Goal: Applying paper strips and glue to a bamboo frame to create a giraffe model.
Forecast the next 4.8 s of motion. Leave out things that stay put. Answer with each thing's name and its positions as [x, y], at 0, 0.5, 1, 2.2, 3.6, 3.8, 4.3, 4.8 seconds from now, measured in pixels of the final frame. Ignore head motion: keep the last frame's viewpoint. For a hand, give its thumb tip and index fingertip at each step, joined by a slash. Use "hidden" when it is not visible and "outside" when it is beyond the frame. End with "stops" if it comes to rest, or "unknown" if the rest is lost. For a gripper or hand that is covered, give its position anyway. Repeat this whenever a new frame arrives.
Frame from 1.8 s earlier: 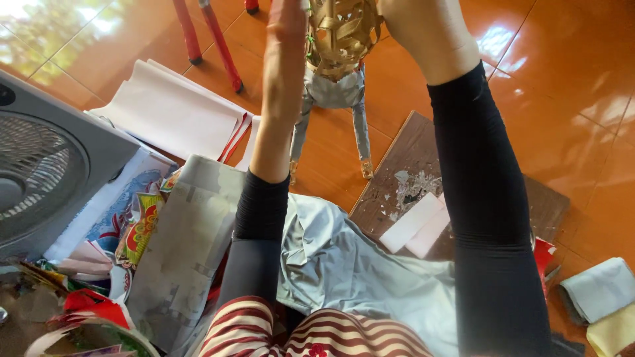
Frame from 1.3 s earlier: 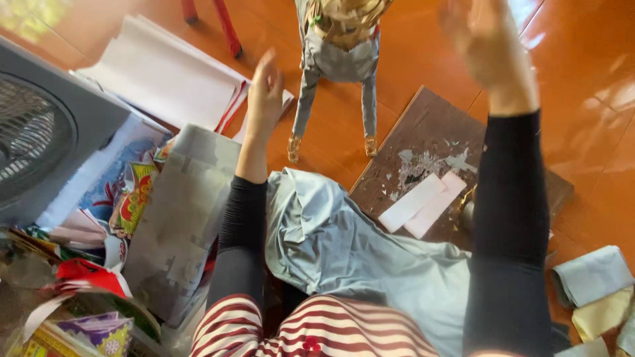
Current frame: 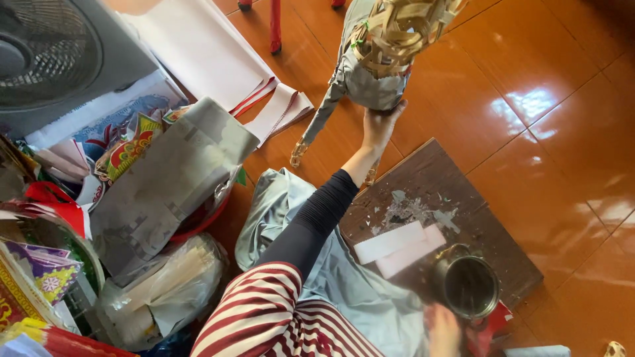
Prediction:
paper-covered bamboo giraffe frame: [377, 69] [466, 118] [471, 218] [516, 237] [482, 220] [480, 215] [473, 186] [511, 222]
left hand: [404, 101]/[386, 88] [396, 148]/[396, 150] [408, 177]/[409, 177] [414, 154]/[420, 127] [403, 262]/[415, 253] [401, 261]/[411, 249] [396, 143]/[404, 125] [395, 168]/[404, 148]
right hand: [440, 305]/[436, 301] [435, 276]/[444, 267] [412, 257]/[411, 259] [460, 235]/[458, 231] [454, 218]/[444, 223] [452, 217]/[443, 221] [430, 221]/[432, 218] [450, 240]/[460, 241]

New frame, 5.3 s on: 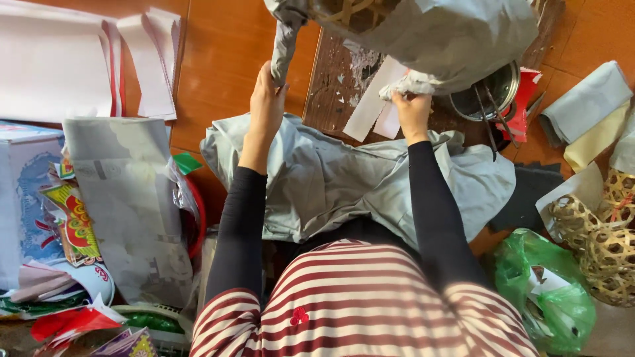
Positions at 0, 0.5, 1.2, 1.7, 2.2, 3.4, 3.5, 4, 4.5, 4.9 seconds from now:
paper-covered bamboo giraffe frame: [427, 35] [408, 29] [360, 27] [390, 6] [393, 30] [413, 40] [414, 43] [413, 32] [437, 14] outside
left hand: [286, 85]/[270, 60] [247, 2]/outside outside outside [292, 101]/[280, 79] [286, 102]/[275, 79] [286, 103]/[275, 78] [287, 114]/[271, 88] [224, 55]/[208, 41] [225, 105]/[221, 101]
right hand: [392, 90]/[396, 83] [401, 97]/[406, 94] [400, 74]/[409, 57] [400, 67]/[410, 47] [399, 59]/[407, 40] [397, 90]/[395, 91] [398, 90]/[397, 90] [390, 107]/[406, 88] [355, 120]/[360, 102] [361, 92]/[351, 90]

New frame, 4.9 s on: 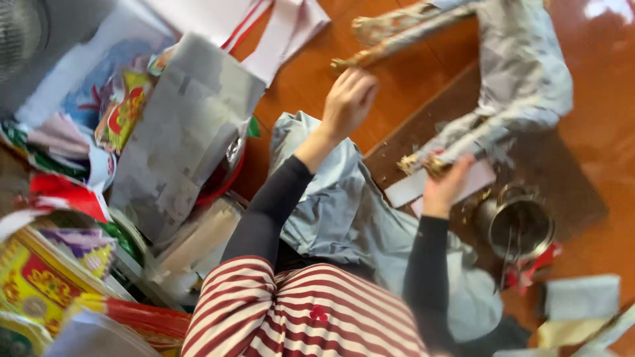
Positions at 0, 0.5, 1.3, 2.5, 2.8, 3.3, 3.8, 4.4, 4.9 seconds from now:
paper-covered bamboo giraffe frame: [518, 64] [518, 13] [518, 13] [518, 13] [518, 13] [518, 13] [518, 13] [518, 13] [579, 47]
red and white serrated paper strip: [278, 40] [259, 16] [312, 90] [476, 316] [415, 307] [403, 295] [398, 291] [370, 247] [370, 247]
black paper sheet: [501, 337] [501, 337] [501, 337] [501, 337] [501, 337] [501, 337] [501, 337] [511, 324] [489, 324]
left hand: [368, 85]/[369, 80] [250, 62]/[215, 42] [323, 139]/[314, 103] [396, 259]/[398, 255] [396, 276]/[407, 274] [391, 274]/[409, 274] [386, 264]/[400, 265] [424, 111]/[436, 126] [438, 108]/[449, 127]
right hand: [468, 157]/[457, 149] [399, 181]/[395, 178] [344, 157]/[352, 138] outside outside [523, 305]/[533, 314] [516, 300]/[531, 313] [503, 291]/[518, 297] [486, 297]/[490, 303]

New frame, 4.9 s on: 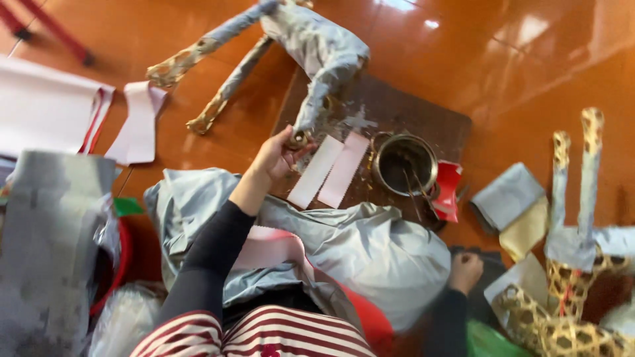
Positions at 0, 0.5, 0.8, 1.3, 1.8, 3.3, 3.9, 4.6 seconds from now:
paper-covered bamboo giraffe frame: [317, 45] [277, 94] stops
black paper sheet: [478, 273] [483, 265] [499, 245] [282, 265] [303, 234] [279, 200] [253, 208] [277, 236]
left hand: [287, 126]/[307, 134] [295, 204]/[301, 213] [299, 264]/[293, 273] [304, 274]/[314, 256] [302, 240]/[309, 235] [274, 207]/[295, 209] [295, 207]/[291, 198] [323, 207]/[315, 185]
right hand: [458, 250]/[465, 253] [462, 239]/[465, 243] [485, 247]/[489, 246] [339, 238]/[335, 229] [357, 244]/[355, 236] [327, 239]/[316, 216] [304, 202]/[313, 203] [322, 203]/[324, 202]

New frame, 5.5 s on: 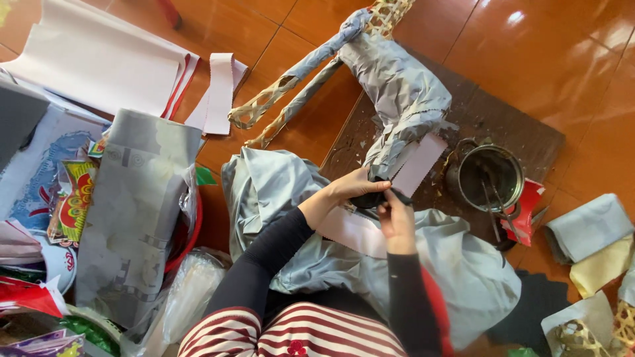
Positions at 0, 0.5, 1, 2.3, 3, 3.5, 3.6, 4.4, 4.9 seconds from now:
paper-covered bamboo giraffe frame: [395, 79] [404, 80] [424, 133] [457, 67] [472, 73] [468, 75] [464, 75] [497, 64] [462, 138]
red and white serrated paper strip: [362, 235] [362, 235] [362, 235] [449, 321] [488, 330] [471, 317] [534, 308] [521, 291] [480, 245]
black paper sheet: [375, 196] [374, 189] [406, 181] [418, 203] [421, 208] [418, 205] [413, 201] [439, 200] [402, 195]
left hand: [388, 185]/[388, 184] [389, 185]/[389, 186] [393, 172]/[389, 182] [370, 156]/[376, 164] [370, 157]/[377, 163] [366, 158]/[374, 165] [364, 160]/[366, 169] [379, 177]/[384, 175] [356, 146]/[367, 145]
right hand: [389, 189]/[390, 189] [386, 182]/[389, 178] [400, 204]/[398, 196] [454, 349]/[439, 334] [364, 265]/[376, 244] [404, 240]/[405, 240] [456, 242]/[456, 232] [473, 161]/[473, 154] [403, 193]/[408, 173]

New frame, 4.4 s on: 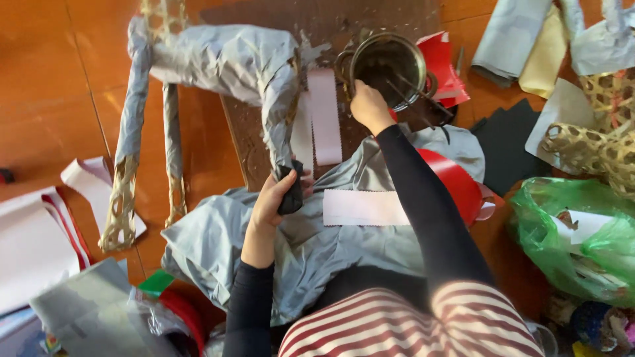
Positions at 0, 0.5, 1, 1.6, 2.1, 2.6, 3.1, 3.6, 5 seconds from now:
paper-covered bamboo giraffe frame: [220, 61] [250, 138] [250, 138] [250, 138] [250, 138] [259, 146] [253, 141] [251, 121] [246, 110]
red and white serrated paper strip: [449, 178] [389, 187] [385, 199] [382, 169] [385, 167] [385, 171] [396, 171] [400, 196] [335, 137]
black paper sheet: [290, 190] [255, 213] [255, 213] [255, 213] [255, 213] [275, 214] [269, 213] [276, 214] hidden
left hand: [292, 172]/[298, 165] [258, 160]/[269, 151] [275, 187]/[280, 187] [272, 185]/[278, 189] [286, 189]/[279, 176] [316, 188]/[302, 175] [312, 187]/[301, 177] [308, 184]/[302, 174] [309, 173]/[288, 163]
right hand: [359, 95]/[356, 89] [316, 171]/[304, 154] [300, 210]/[287, 190] [326, 184]/[325, 179] [324, 184]/[323, 176] [320, 183]/[317, 177] [471, 178]/[462, 187] [295, 166]/[298, 185] [319, 169]/[317, 173]

